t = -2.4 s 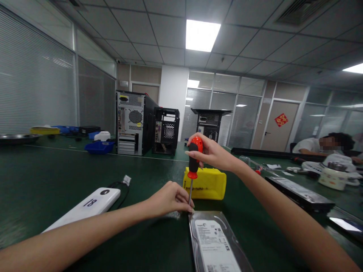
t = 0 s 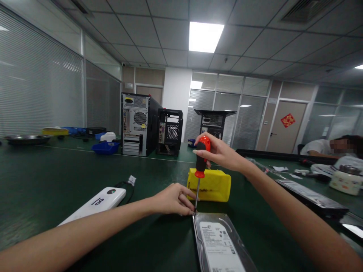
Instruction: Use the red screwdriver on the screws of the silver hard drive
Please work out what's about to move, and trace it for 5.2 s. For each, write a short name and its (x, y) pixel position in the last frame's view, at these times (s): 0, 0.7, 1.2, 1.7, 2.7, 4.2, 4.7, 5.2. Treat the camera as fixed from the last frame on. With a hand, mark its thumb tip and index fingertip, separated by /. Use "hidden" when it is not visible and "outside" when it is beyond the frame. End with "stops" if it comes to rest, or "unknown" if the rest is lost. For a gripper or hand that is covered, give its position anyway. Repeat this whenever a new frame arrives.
red and black screwdriver: (200, 169) (200, 169) (200, 169) (201, 169) (210, 174) (211, 173) (213, 178) (211, 177)
left hand: (193, 218)/(199, 202) (192, 219)/(200, 201) (192, 217)/(199, 199) (192, 216)/(202, 194) (193, 213)/(207, 196) (192, 219)/(195, 180) stops
right hand: (197, 153)/(196, 146) (197, 154)/(196, 146) (196, 155)/(196, 146) (198, 154)/(197, 146) (209, 162)/(210, 152) (212, 159)/(213, 150) (213, 165)/(215, 154) (211, 164)/(212, 153)

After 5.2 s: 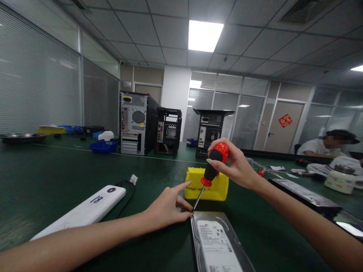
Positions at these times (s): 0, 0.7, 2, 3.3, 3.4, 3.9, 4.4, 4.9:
red and black screwdriver: (209, 176) (207, 173) (202, 171) (198, 169) stops
left hand: (194, 218)/(192, 181) (198, 215)/(194, 183) (196, 213)/(196, 185) (195, 217)/(196, 186) (196, 217)/(198, 188) (197, 213)/(200, 197) (197, 213)/(202, 209) (197, 213)/(202, 209)
right hand: (209, 163)/(210, 152) (205, 162)/(207, 150) (200, 158)/(201, 147) (194, 154)/(195, 145) (193, 153)/(194, 145) (193, 155)/(193, 146) (195, 151)/(191, 142) (194, 153)/(189, 141)

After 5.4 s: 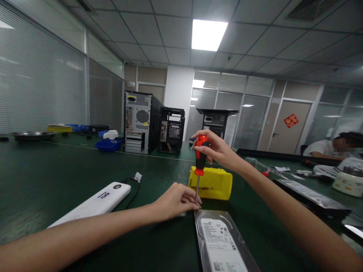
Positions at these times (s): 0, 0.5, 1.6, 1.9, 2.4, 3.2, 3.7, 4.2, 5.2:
left hand: (200, 211)/(205, 206) (201, 211)/(204, 206) (202, 211)/(204, 207) (202, 210)/(204, 206) (200, 210)/(205, 199) (200, 210)/(205, 201) (201, 211)/(205, 205) (201, 201)/(202, 204) (204, 203)/(202, 208)

